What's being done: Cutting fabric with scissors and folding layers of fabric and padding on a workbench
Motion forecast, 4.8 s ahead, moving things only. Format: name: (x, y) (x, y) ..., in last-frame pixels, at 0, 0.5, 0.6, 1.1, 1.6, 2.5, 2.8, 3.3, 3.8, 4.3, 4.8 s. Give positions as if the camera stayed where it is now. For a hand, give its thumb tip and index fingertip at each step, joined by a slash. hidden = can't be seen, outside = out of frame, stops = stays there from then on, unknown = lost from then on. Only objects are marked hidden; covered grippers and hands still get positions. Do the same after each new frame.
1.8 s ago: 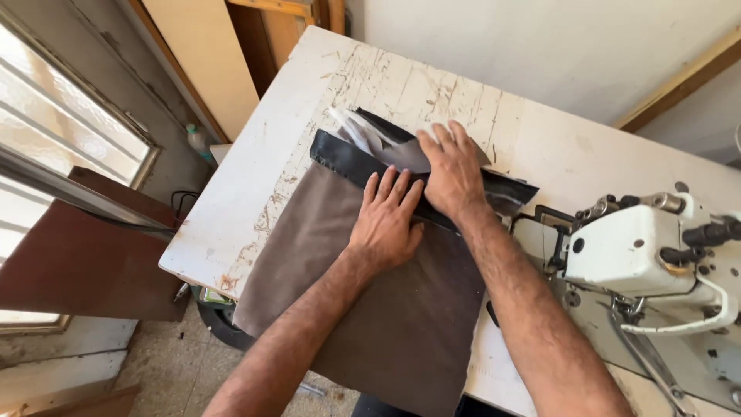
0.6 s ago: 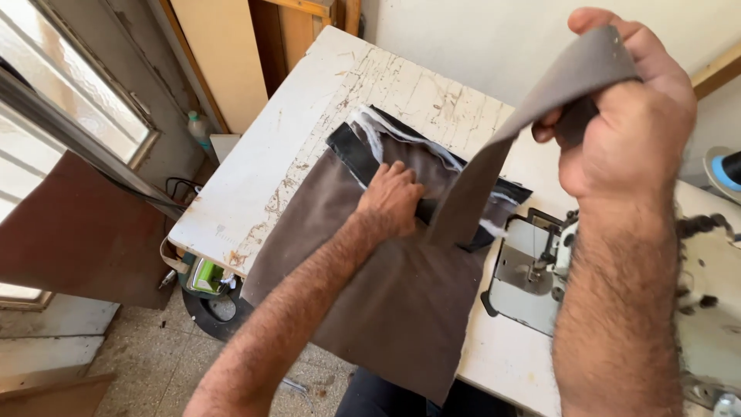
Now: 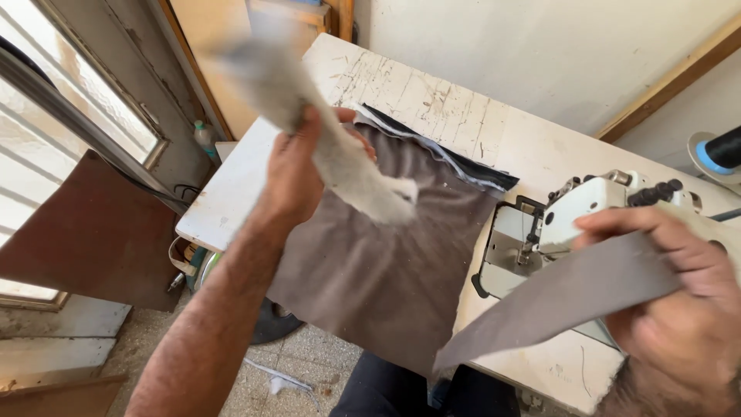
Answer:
brown fabric strip: (562, 295) (444, 321) (423, 322) (419, 313) (454, 332) (480, 247) (469, 259) (537, 257) (429, 247) (380, 276) (377, 284)
white padding strip: (324, 145) (401, 243) (406, 234) (366, 249) (425, 253) (406, 248) (364, 264) (375, 259) (335, 263) stops
black leather strip: (240, 52) hidden hidden hidden (345, 305) outside stops
left hand: (309, 107)/(354, 120) (351, 209)/(408, 182) (362, 224)/(424, 190) (406, 274)/(410, 214) (331, 288)/(354, 250) (274, 321)/(267, 283) (270, 256)/(254, 221) (276, 247)/(278, 215) (373, 314)/(384, 297) (364, 295)/(364, 303) (272, 300)/(272, 303)
right hand: (616, 260)/(588, 225) (416, 305)/(423, 265) (414, 293)/(410, 260) (421, 271)/(427, 268) (455, 244)/(453, 234) (426, 221)/(418, 218) (503, 252)/(480, 235) (576, 251)/(566, 209) (477, 245)/(455, 218) (409, 261)/(410, 264) (481, 272)/(476, 268)

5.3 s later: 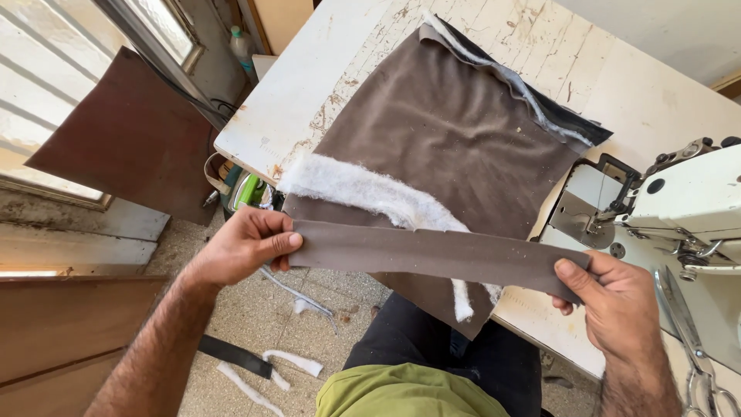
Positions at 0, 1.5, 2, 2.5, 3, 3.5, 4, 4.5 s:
layered brown fabric panel: (440, 156) (440, 156) (440, 156) (438, 136) (443, 144) (437, 170) stops
brown fabric strip: (434, 253) (418, 246) (393, 218) (413, 231) (413, 229) (389, 208) (377, 208) (373, 202)
white padding strip: (394, 199) (394, 199) (394, 199) (423, 184) (424, 190) (392, 184) (393, 187) (383, 180)
left hand: (302, 241)/(292, 256) (335, 191)/(323, 198) (312, 175)/(303, 162) (412, 191)/(405, 149) (409, 188)/(403, 145) (345, 170)/(333, 131) (317, 185)/(311, 161) (306, 172)/(301, 166)
right hand: (559, 266)/(556, 261) (500, 302)/(495, 294) (465, 248)/(476, 243) (435, 71)/(435, 35) (429, 52)/(448, 4) (436, 214)/(446, 187) (432, 252)/(446, 241) (435, 235)/(451, 216)

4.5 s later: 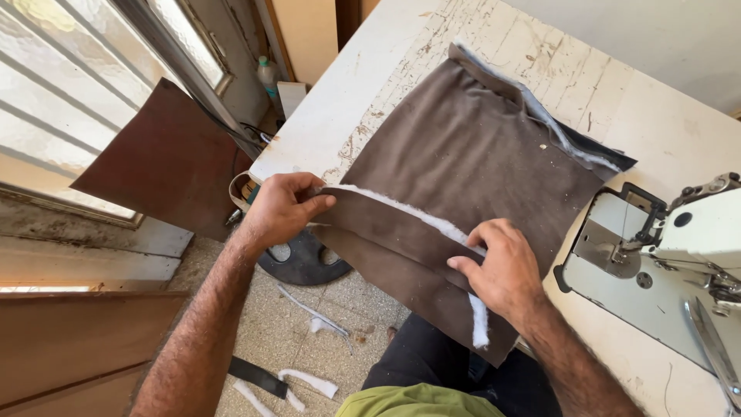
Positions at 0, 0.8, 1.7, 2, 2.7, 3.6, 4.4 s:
layered brown fabric panel: (463, 183) (463, 183) (463, 183) (463, 183) (463, 183) (464, 186) (492, 185)
brown fabric strip: (396, 231) (627, 361) (581, 286) (515, 239) (454, 218) (458, 223) (487, 209)
white padding strip: (405, 208) (652, 304) (634, 337) (577, 272) (495, 227) (506, 228) (478, 232)
left hand: (332, 201)/(327, 195) (643, 242)/(654, 229) (620, 115)/(619, 99) (461, 117)/(452, 114) (394, 161)/(384, 160) (384, 172)/(375, 169) (444, 177)/(415, 148)
right hand: (456, 263)/(472, 245) (513, 308)/(560, 257) (558, 363)/(543, 346) (561, 328)/(550, 325) (505, 276)/(531, 234) (524, 258)/(555, 244) (552, 190)/(553, 166)

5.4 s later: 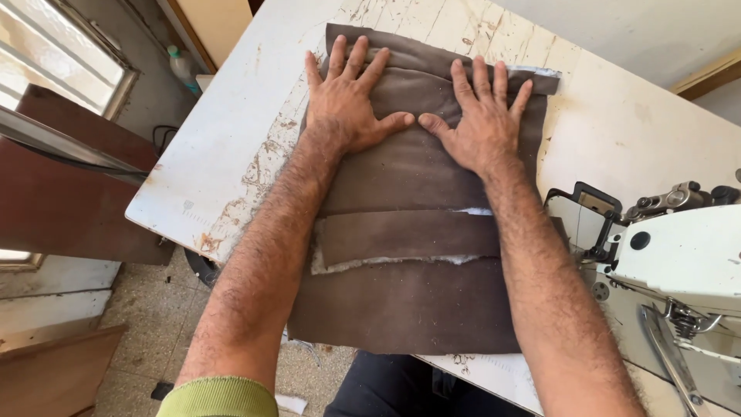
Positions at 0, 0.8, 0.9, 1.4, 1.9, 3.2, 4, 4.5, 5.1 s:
layered brown fabric panel: (417, 191) (416, 190) (416, 191) (420, 201) (403, 191) (433, 235) stops
brown fabric strip: (423, 234) (423, 234) (423, 234) (439, 275) outside outside outside (451, 325) (458, 331)
white padding strip: (417, 259) (417, 259) (417, 259) (514, 248) (685, 387) hidden outside (447, 345) (452, 351)
left hand: (415, 116)/(387, 48) (400, 100)/(357, 34) (399, 100)/(357, 34) (397, 103)/(361, 36) (393, 98)/(363, 36) outside/(477, 389) outside (346, 352)/(347, 351) (334, 347)/(325, 337)
right hand: (420, 114)/(456, 61) (424, 113)/(477, 49) (424, 113)/(482, 46) (447, 303)/(454, 269) outside/(662, 396) outside outside (545, 355)/(529, 340) (628, 382)/(574, 308)

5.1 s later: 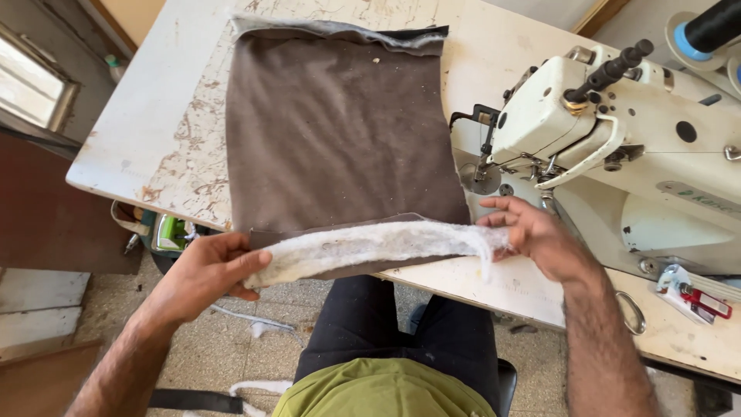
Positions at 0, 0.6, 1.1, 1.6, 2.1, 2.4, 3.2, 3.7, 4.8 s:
brown fabric strip: (376, 224) (347, 225) (360, 231) (367, 222) (373, 263) (372, 256) (374, 255) stops
white padding strip: (376, 246) (347, 249) (362, 249) (373, 242) (376, 241) (371, 234) (373, 233) stops
left hand: (272, 255)/(268, 257) (272, 259)/(264, 255) (262, 255)/(238, 273) (259, 269)/(264, 243) (268, 266)/(262, 270) (242, 250)/(242, 256) (256, 251)/(246, 253) (273, 252)/(249, 259) (265, 262)/(231, 249)
right hand: (514, 236)/(485, 204) (403, 253)/(399, 225) (462, 247)/(458, 238) (473, 223)/(477, 207) (481, 218)/(482, 207) (491, 216)/(489, 212) (478, 218)/(491, 200) (474, 222)/(482, 206) (471, 218)/(481, 200)

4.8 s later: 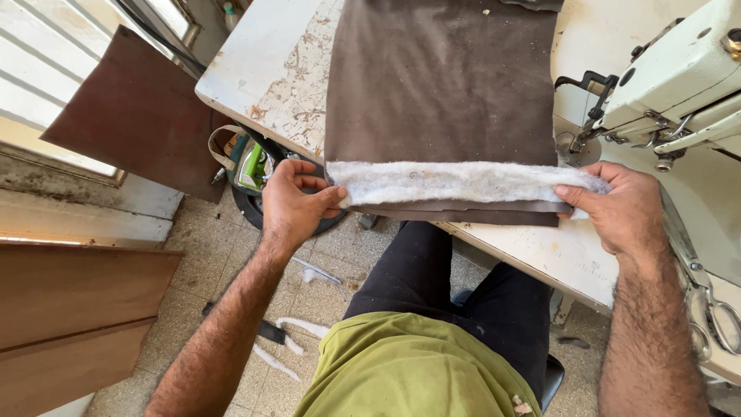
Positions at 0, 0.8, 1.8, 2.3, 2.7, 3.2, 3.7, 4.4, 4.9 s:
brown fabric strip: (452, 206) (456, 208) (443, 214) (444, 209) (441, 180) (424, 181) (438, 184) (474, 194) (446, 185)
white padding strip: (454, 183) (461, 184) (443, 191) (447, 187) (443, 199) (423, 203) (439, 207) (445, 209) (446, 207)
left hand: (345, 189)/(316, 173) (363, 197)/(355, 163) (344, 189)/(335, 183) (341, 184)/(337, 177) (330, 172)/(339, 177) (525, 263)/(514, 177) (440, 256)/(419, 176) (496, 187)/(463, 109) (443, 163)/(398, 92)
right hand: (557, 190)/(572, 172) (558, 190)/(575, 174) (549, 204)/(556, 190) (553, 196)/(557, 174) (566, 191)/(548, 192) (549, 192)/(534, 196) stops

